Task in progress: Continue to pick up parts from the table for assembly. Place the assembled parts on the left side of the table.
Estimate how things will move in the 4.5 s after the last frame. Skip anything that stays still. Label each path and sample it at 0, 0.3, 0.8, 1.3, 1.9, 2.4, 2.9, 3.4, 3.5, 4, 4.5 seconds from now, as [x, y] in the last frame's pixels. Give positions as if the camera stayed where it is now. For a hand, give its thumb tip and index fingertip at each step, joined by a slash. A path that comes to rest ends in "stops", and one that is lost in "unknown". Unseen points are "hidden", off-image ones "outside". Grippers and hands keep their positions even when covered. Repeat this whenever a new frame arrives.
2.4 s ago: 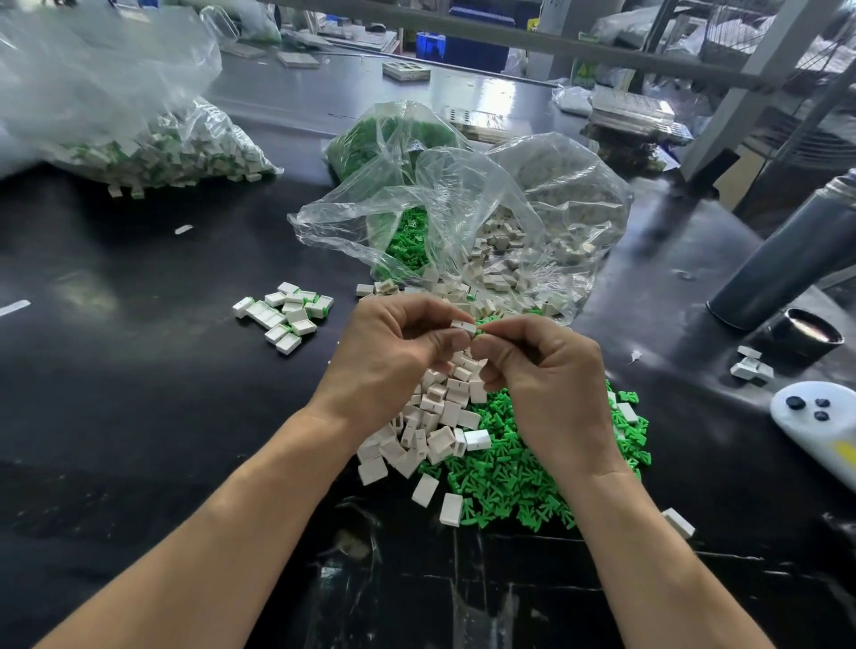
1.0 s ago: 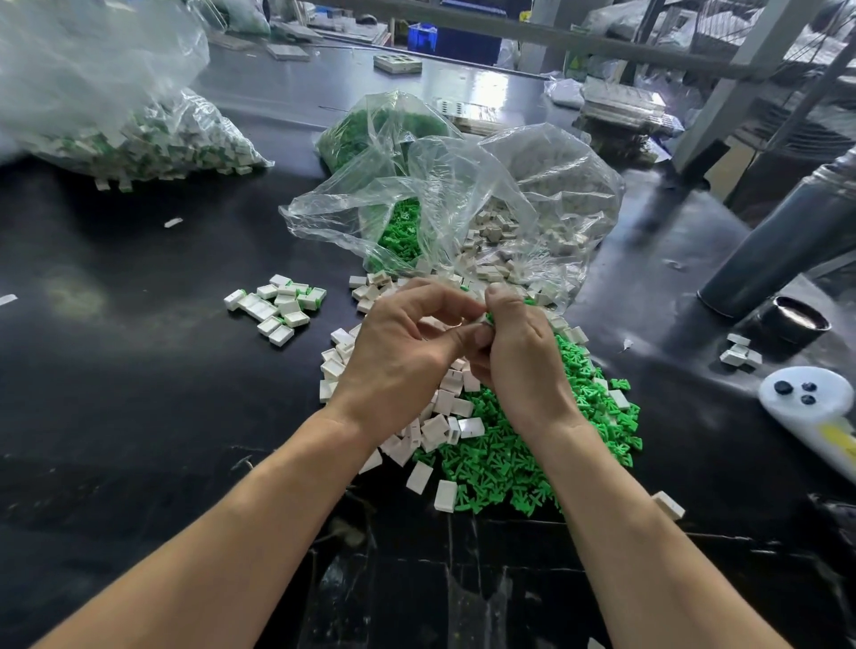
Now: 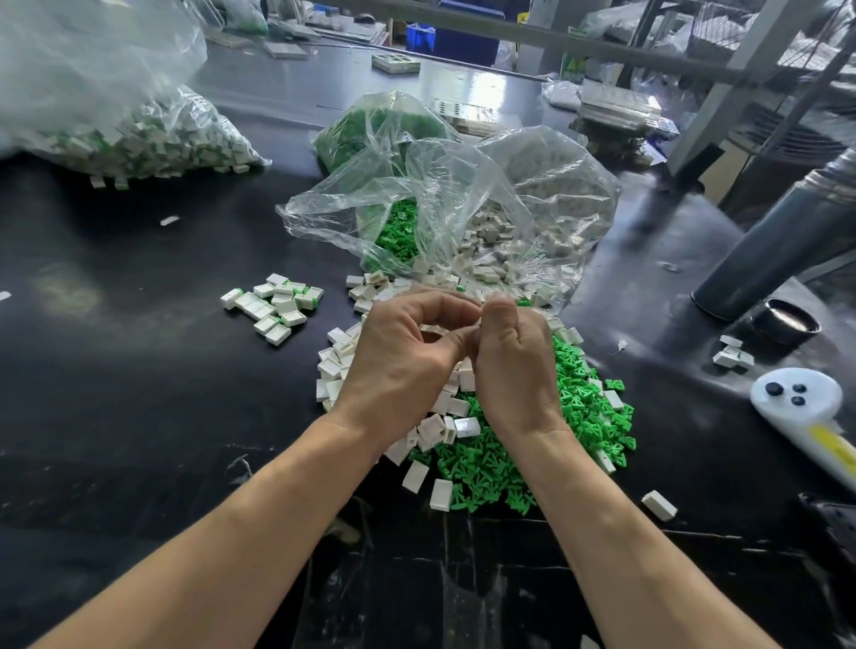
white plastic housing: [476, 325] [480, 320] [458, 314] [415, 286] hidden hidden hidden hidden hidden hidden hidden
green plastic clip: [487, 318] [488, 318] [467, 309] hidden hidden hidden hidden hidden hidden hidden hidden
white plastic housing: hidden hidden hidden hidden hidden hidden [380, 298] [432, 296] [436, 301] [441, 312] [444, 318]
green plastic clip: hidden hidden hidden hidden hidden hidden hidden [480, 310] [473, 308] [458, 312] [458, 319]
left hand: [481, 333]/[485, 323] [484, 328]/[481, 323] [468, 324]/[464, 311] [428, 300]/[425, 279] [307, 302]/[306, 286] [344, 327]/[349, 316] [391, 306]/[384, 286] [441, 310]/[434, 291] [446, 320]/[437, 298] [462, 329]/[443, 306] [451, 331]/[452, 313]
right hand: [491, 287]/[450, 340] [508, 270]/[457, 347] [471, 312]/[472, 309] [497, 300]/[495, 310] [504, 313]/[508, 317] [510, 336]/[512, 338] [494, 351]/[497, 348] [484, 321]/[486, 304] [477, 319]/[478, 303] [462, 326]/[464, 307] [462, 331]/[462, 314]

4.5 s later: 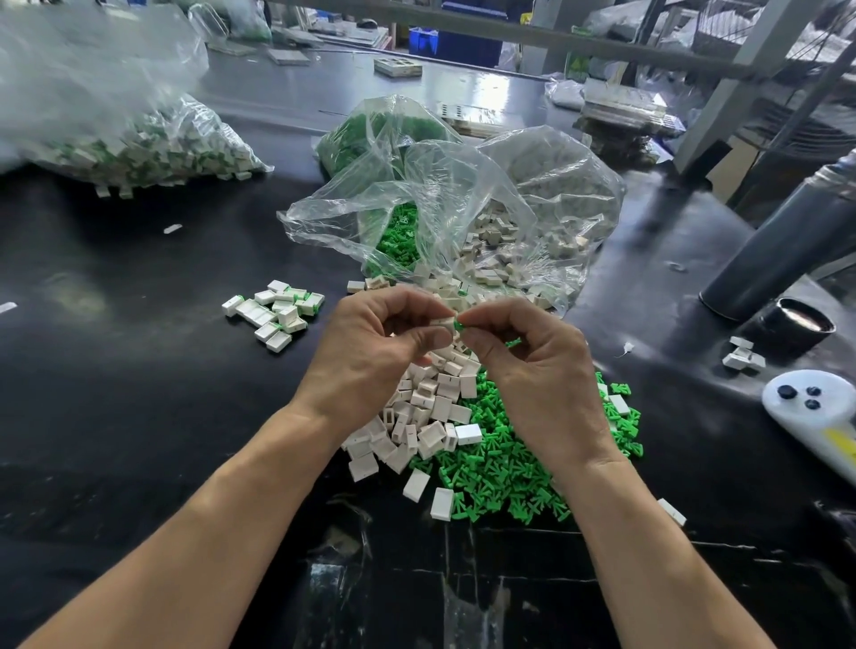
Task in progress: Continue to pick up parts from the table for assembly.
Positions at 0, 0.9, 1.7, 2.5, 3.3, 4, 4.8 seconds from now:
white plastic housing: [443, 324] [443, 329] [447, 322] [495, 334] [497, 331] [496, 327] [434, 309]
left hand: [451, 337]/[451, 319] [448, 342]/[452, 324] [448, 335]/[450, 320] [503, 345]/[498, 334] [500, 342]/[499, 333] [499, 338]/[499, 327] [444, 318]/[443, 300]
right hand: [462, 337]/[461, 320] [458, 339]/[459, 329] [468, 326]/[461, 325] [510, 294]/[461, 330] [514, 294]/[462, 320] [520, 283]/[463, 333] [491, 309]/[488, 310]

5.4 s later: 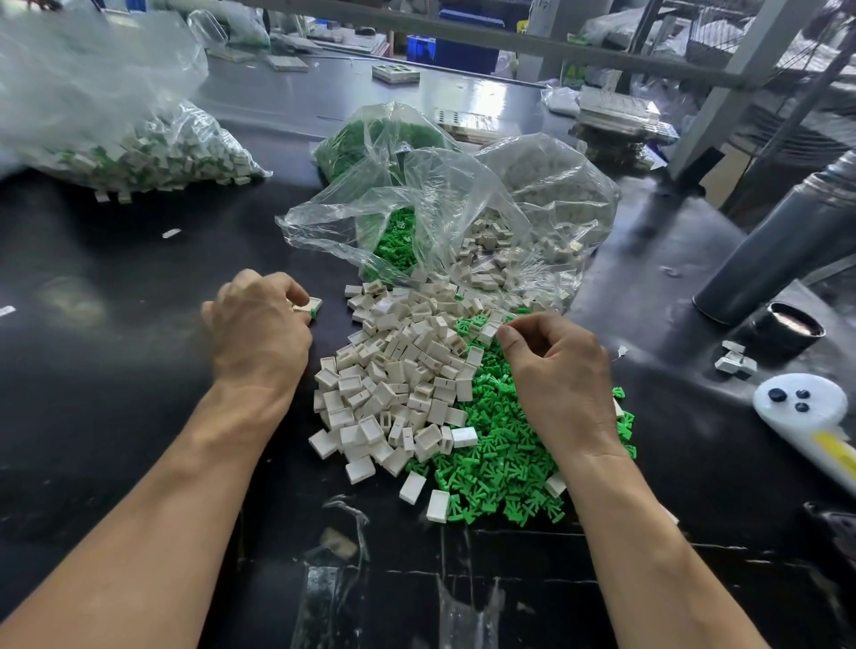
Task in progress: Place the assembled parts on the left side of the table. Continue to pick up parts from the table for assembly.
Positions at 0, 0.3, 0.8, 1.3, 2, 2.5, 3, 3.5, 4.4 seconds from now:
white plastic housing: hidden hidden [381, 326] [388, 294] [424, 312] [438, 313] [446, 328] [450, 331] [442, 329]
left hand: [304, 310]/[303, 299] [348, 309]/[348, 307] [381, 323]/[374, 322] [392, 291]/[385, 286] [440, 328]/[435, 296] [450, 327]/[440, 308] [451, 340]/[446, 322] stops
right hand: [502, 325]/[501, 334] [505, 326]/[504, 336] [498, 348]/[503, 344] [482, 378]/[500, 377] [476, 375]/[489, 373] [477, 334]/[480, 320] [483, 321]/[483, 315] [472, 323]/[472, 319] [460, 339]/[463, 329]

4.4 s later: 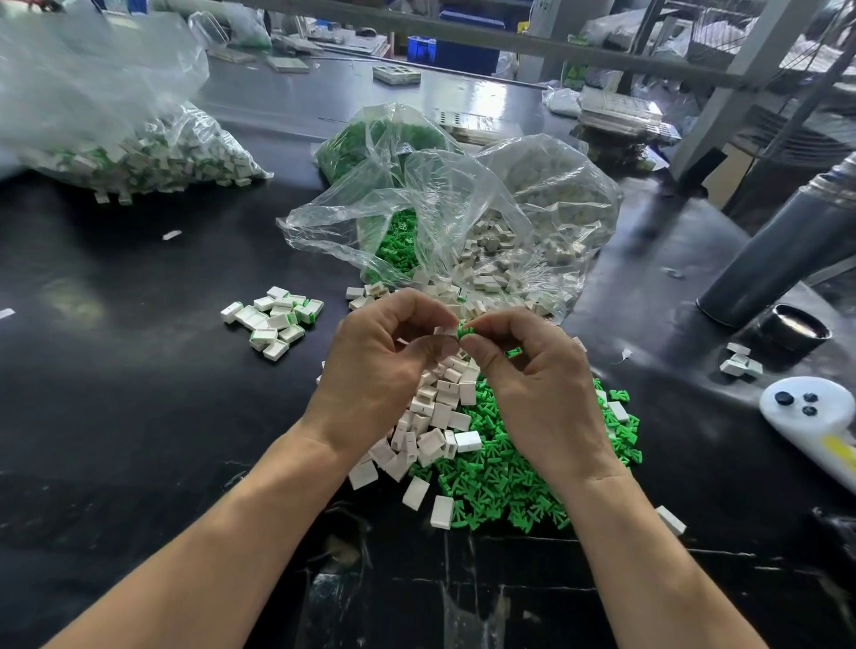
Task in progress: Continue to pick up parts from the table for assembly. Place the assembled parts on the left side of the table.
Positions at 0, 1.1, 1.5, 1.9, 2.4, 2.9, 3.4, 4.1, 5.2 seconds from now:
white plastic housing: [445, 332] [450, 334] [442, 315] [486, 335] [493, 340] [490, 338] [491, 335] [466, 325] hidden
green plastic clip: [464, 331] [462, 332] [458, 313] [499, 333] [501, 334] [496, 334] [499, 332] [475, 322] hidden
left hand: [456, 344]/[456, 326] [454, 347]/[453, 333] [452, 327]/[449, 312] [494, 346]/[491, 332] [501, 348]/[495, 336] [497, 347]/[491, 336] [497, 346]/[490, 333] [474, 338]/[464, 323] [335, 331]/[339, 331]
right hand: [464, 342]/[467, 332] [459, 347]/[457, 341] [501, 308]/[468, 318] [509, 294]/[462, 355] [519, 304]/[463, 350] [519, 302]/[463, 355] [513, 299]/[458, 353] [480, 321]/[474, 323] [505, 319]/[504, 327]

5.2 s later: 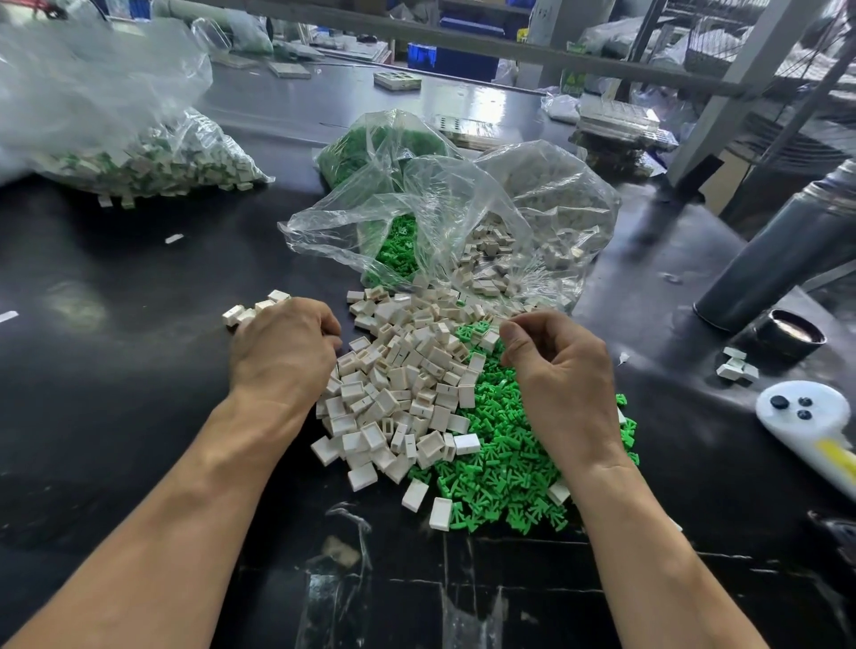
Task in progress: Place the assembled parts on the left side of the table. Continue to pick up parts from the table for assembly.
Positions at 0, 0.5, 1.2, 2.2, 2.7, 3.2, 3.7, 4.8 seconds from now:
white plastic housing: hidden [360, 346] [382, 306] [447, 328] [450, 332] [454, 330] [447, 330] [451, 324]
left hand: [337, 334]/[341, 334] [367, 326]/[361, 333] [390, 313]/[386, 310] [448, 336]/[456, 315] [455, 337]/[455, 324] [452, 338]/[458, 324] [449, 337]/[454, 327] [448, 334]/[456, 319]
right hand: [505, 323]/[504, 331] [521, 345]/[521, 344] [508, 351]/[510, 351] [475, 333]/[467, 311] [465, 340]/[466, 325] [472, 336]/[471, 325] [462, 339]/[461, 333] [481, 329]/[468, 314]

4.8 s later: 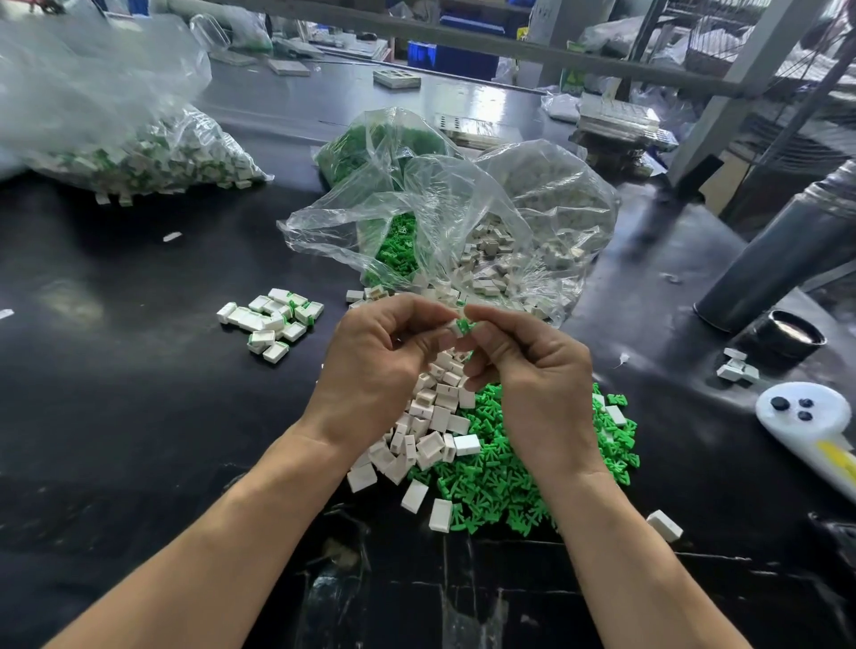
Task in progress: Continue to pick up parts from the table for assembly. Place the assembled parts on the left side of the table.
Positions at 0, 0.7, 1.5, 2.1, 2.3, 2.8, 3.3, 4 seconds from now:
white plastic housing: [451, 325] [489, 348] [482, 345] [460, 327] [456, 328] [466, 328] hidden hidden
green plastic clip: [463, 325] [494, 347] [479, 333] [468, 323] [464, 324] [475, 324] hidden hidden
left hand: [448, 335]/[456, 320] [493, 360]/[493, 349] [485, 354]/[488, 349] [465, 333]/[466, 325] [465, 337]/[463, 322] [466, 339]/[470, 318] [360, 306]/[349, 291] [306, 317]/[302, 302]
right hand: [481, 330]/[468, 315] [505, 301]/[450, 344] [500, 303]/[448, 347] [487, 310]/[472, 324] [466, 327]/[469, 322] [481, 324]/[478, 331] [509, 315]/[503, 336] [515, 322]/[514, 344]

